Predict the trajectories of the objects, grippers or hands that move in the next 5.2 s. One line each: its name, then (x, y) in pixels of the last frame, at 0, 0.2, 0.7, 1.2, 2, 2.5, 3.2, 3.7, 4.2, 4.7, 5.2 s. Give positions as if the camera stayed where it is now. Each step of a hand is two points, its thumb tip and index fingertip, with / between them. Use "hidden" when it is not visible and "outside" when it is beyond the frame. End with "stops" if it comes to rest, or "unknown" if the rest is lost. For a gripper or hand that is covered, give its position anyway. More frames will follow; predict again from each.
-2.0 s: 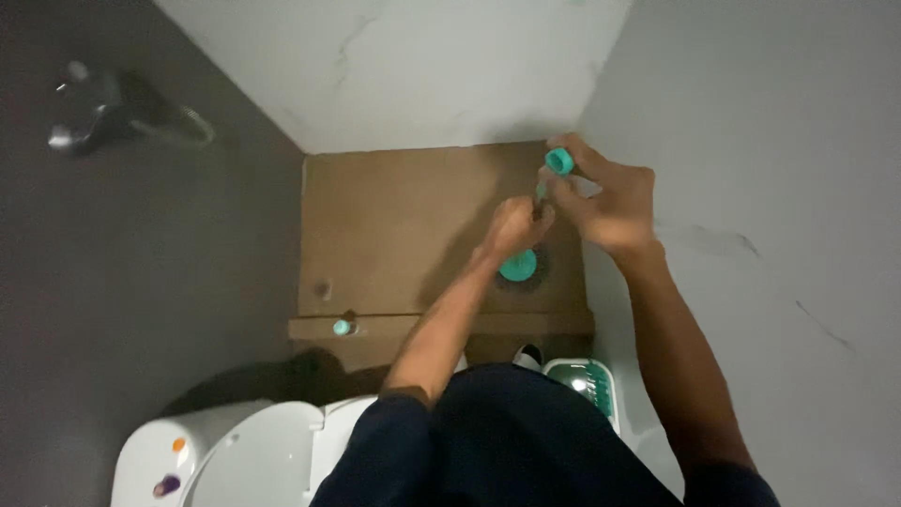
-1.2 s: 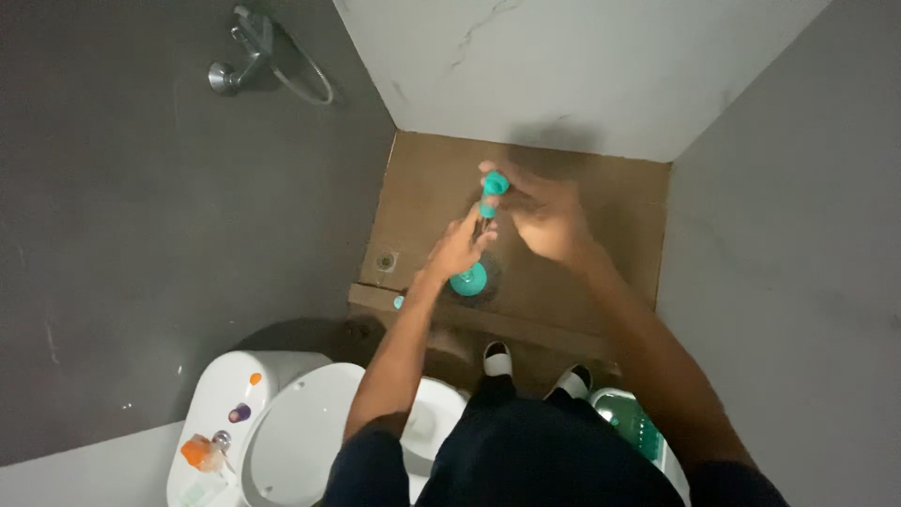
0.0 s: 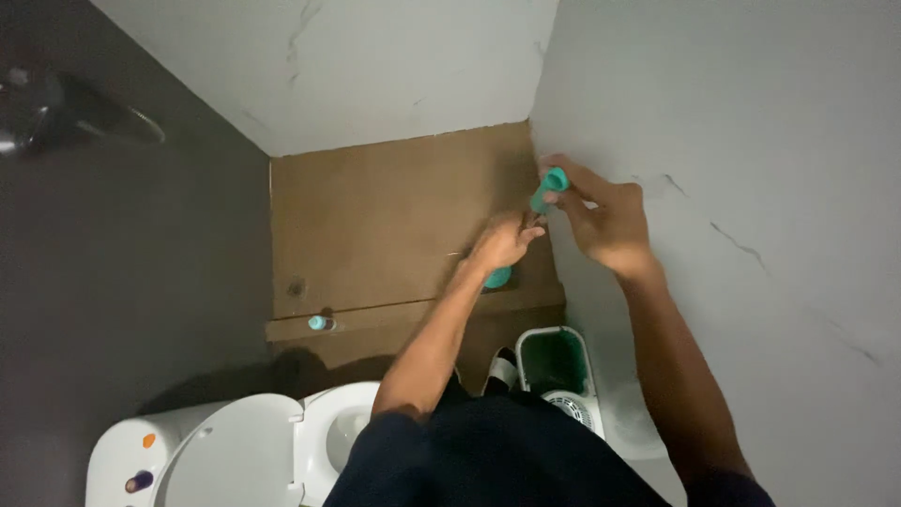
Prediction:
teal spin mop with metal pole: (534, 215) (553, 211) (529, 199) (539, 193) (528, 176) (525, 106) (522, 109) (546, 170) (566, 200) (508, 190) (367, 175)
left hand: (540, 229)/(529, 226) (554, 226)/(553, 220) (541, 221)/(531, 219) (549, 215)/(540, 206) (537, 192)/(532, 186) (532, 133)/(532, 123) (533, 125)/(529, 118) (555, 192)/(545, 174) (560, 219)/(565, 185) (520, 210)/(509, 213) (394, 187)/(382, 177)
right hand: (551, 193)/(547, 160) (571, 187)/(574, 151) (537, 170)/(533, 145) (541, 170)/(541, 140) (526, 138)/(532, 118) (523, 78)/(531, 56) (524, 81)/(530, 50) (551, 145)/(561, 117) (582, 178)/(592, 153) (498, 168)/(504, 155) (347, 153)/(338, 127)

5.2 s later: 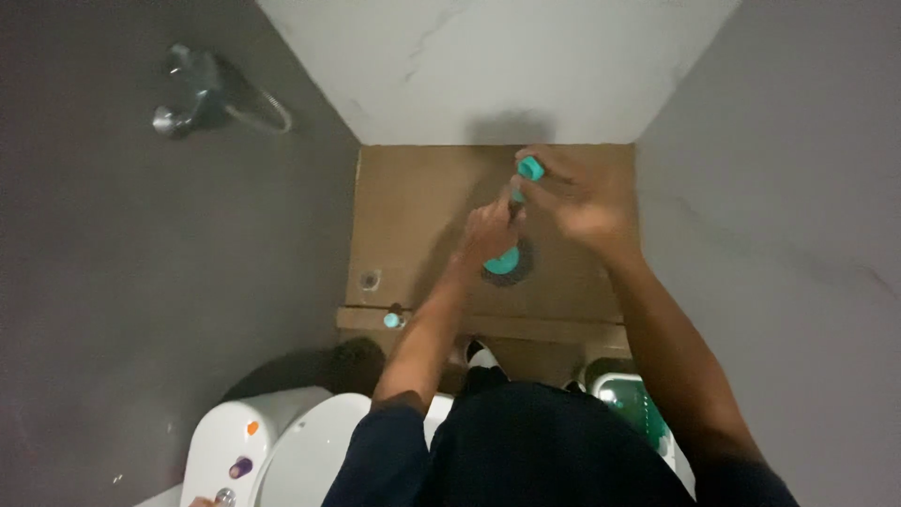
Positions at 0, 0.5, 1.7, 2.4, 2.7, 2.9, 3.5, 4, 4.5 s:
teal spin mop with metal pole: (514, 204) (394, 189) (640, 153) (677, 155) (601, 153) (535, 155) (340, 195) (300, 253) (290, 253)
left hand: (524, 213)/(510, 200) (406, 205)/(395, 179) (624, 176)/(627, 141) (675, 170)/(673, 138) (616, 142)/(604, 121) (539, 147)/(528, 137) (373, 193)/(354, 185) (328, 255)/(297, 241) (319, 258)/(298, 245)
right hand: (525, 192)/(521, 162) (388, 159)/(388, 137) (710, 109)/(710, 82) (708, 126)/(724, 105) (614, 142)/(616, 122) (524, 122)/(531, 100) (289, 175)/(278, 150) (258, 245)/(250, 230) (240, 237)/(221, 229)

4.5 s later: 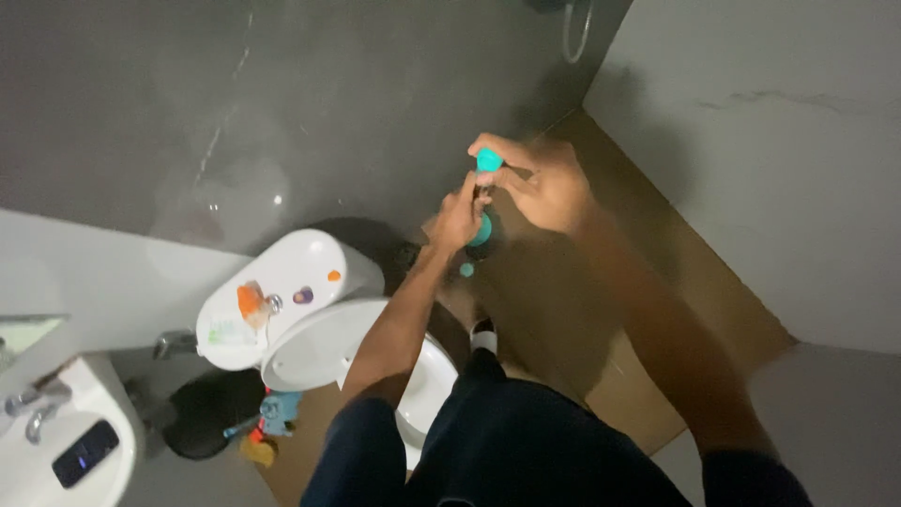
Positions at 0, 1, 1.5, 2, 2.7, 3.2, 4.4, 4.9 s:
teal spin mop with metal pole: (481, 192) (577, 104) (675, 43) (698, 48) (618, 142) (585, 175) (795, 45) (673, 183)
left hand: (482, 198)/(478, 173) (563, 124)/(562, 103) (636, 84)/(645, 51) (666, 75)/(656, 43) (593, 165)/(579, 140) (558, 196)/(550, 171) (750, 78)/(740, 51) (637, 194)/(618, 173)
right hand: (485, 170)/(479, 148) (610, 60)/(608, 38) outside outside (680, 107)/(676, 73) (633, 133)/(617, 107) outside (771, 140)/(761, 119)

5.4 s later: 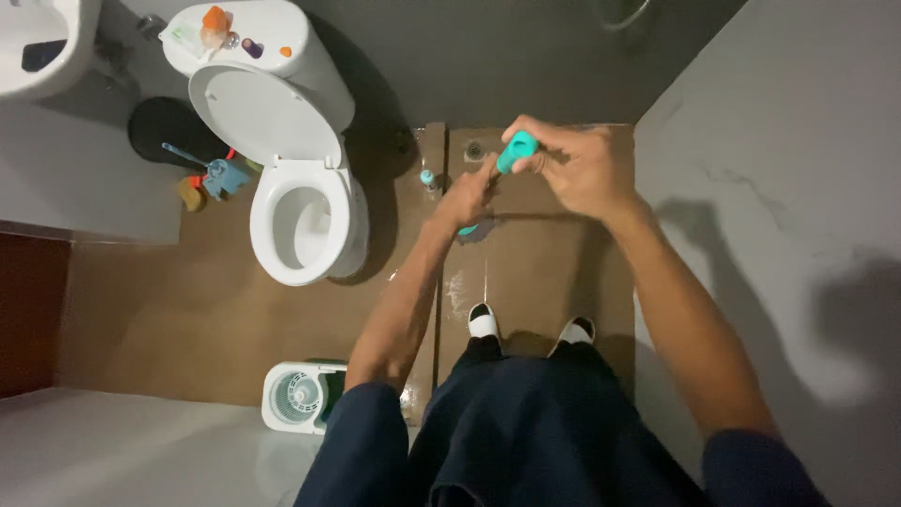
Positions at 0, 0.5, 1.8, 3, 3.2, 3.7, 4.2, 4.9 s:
teal spin mop with metal pole: (494, 176) (618, 186) (610, 235) (663, 275) (741, 290) (764, 317) (598, 326) (494, 332)
left hand: (500, 190)/(498, 160) (593, 196)/(600, 176) (601, 236)/(594, 215) (632, 277)/(642, 250) (694, 294)/(716, 257) (722, 299)/(737, 269) (579, 311)/(585, 285) (499, 321)/(506, 292)
right hand: (514, 156)/(511, 129) (684, 175)/(688, 145) (663, 231)/(675, 215) (748, 300)/(771, 268) (848, 319)/(885, 284) (882, 350)/(900, 336) (666, 359)/(672, 342) (528, 371)/(517, 342)

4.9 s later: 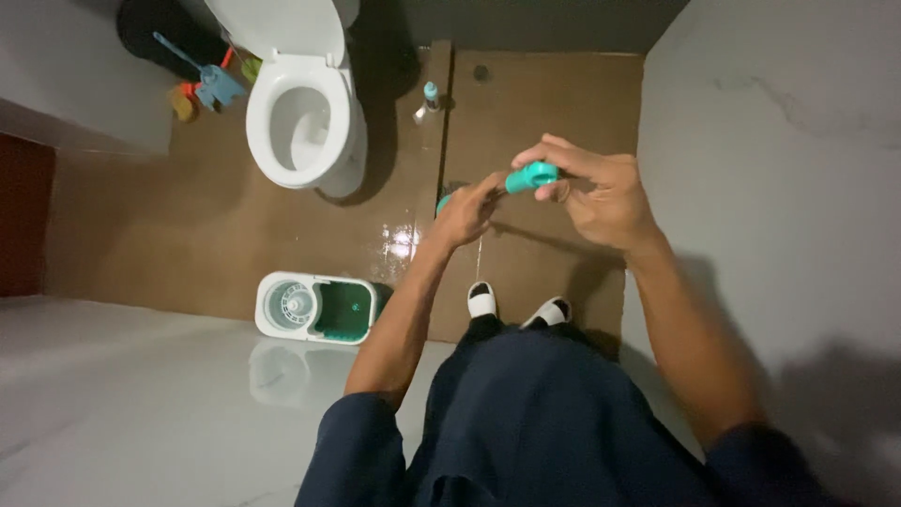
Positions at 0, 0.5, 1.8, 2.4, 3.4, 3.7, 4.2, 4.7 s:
teal spin mop with metal pole: (497, 192) (590, 199) (765, 262) (710, 354) (703, 362) (696, 261) (686, 174) (655, 239)
left hand: (499, 204)/(510, 171) (561, 214)/(575, 186) (707, 267)/(746, 264) (658, 354)/(690, 351) (657, 359)/(681, 366) (653, 272)/(672, 280) (649, 199)/(684, 201) (629, 244)/(644, 258)
right hand: (533, 196)/(525, 166) (660, 196)/(667, 167) (892, 288)/outside (807, 400)/(832, 398) (780, 415)/(808, 413) (772, 264)/(793, 268) (735, 168)/(769, 154) (691, 266)/(713, 261)

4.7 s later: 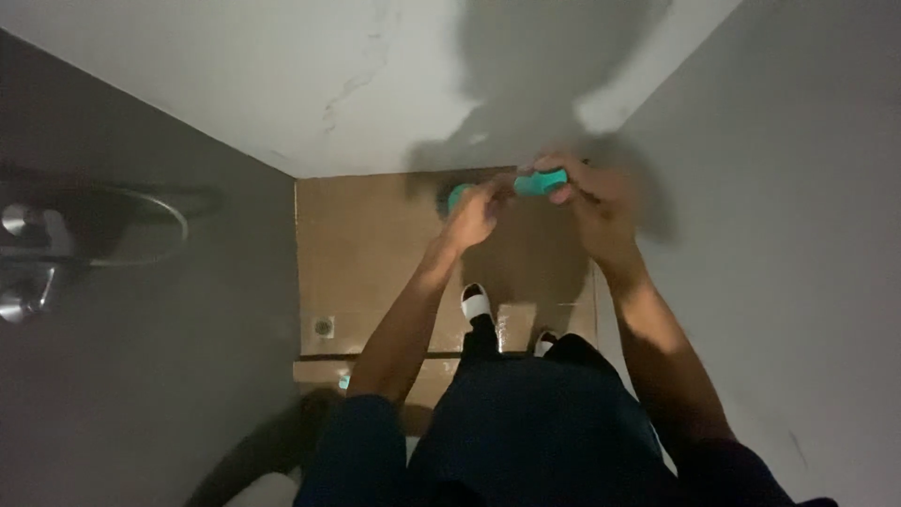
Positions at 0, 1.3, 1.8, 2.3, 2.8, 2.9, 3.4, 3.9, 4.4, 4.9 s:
teal spin mop with metal pole: (505, 190) (604, 253) (464, 269) (453, 268) (548, 284) (570, 291) (688, 312) (662, 341) (494, 371) (439, 389)
left hand: (499, 197)/(512, 183) (581, 256)/(596, 219) (475, 261)/(475, 223) (464, 262)/(466, 241) (535, 279)/(539, 261) (554, 281)/(557, 260) (668, 297)/(676, 269) (649, 311)/(648, 292) (515, 349)/(513, 324) (454, 361)/(455, 345)
right hand: (553, 185)/(541, 160) (664, 259)/(664, 241) (472, 294)/(465, 271) (467, 287)/(459, 259) (601, 311)/(591, 285) (642, 338)/(625, 309) (793, 350)/(784, 326) (765, 408)/(748, 377) (525, 429)/(521, 400) (465, 456)/(449, 452)

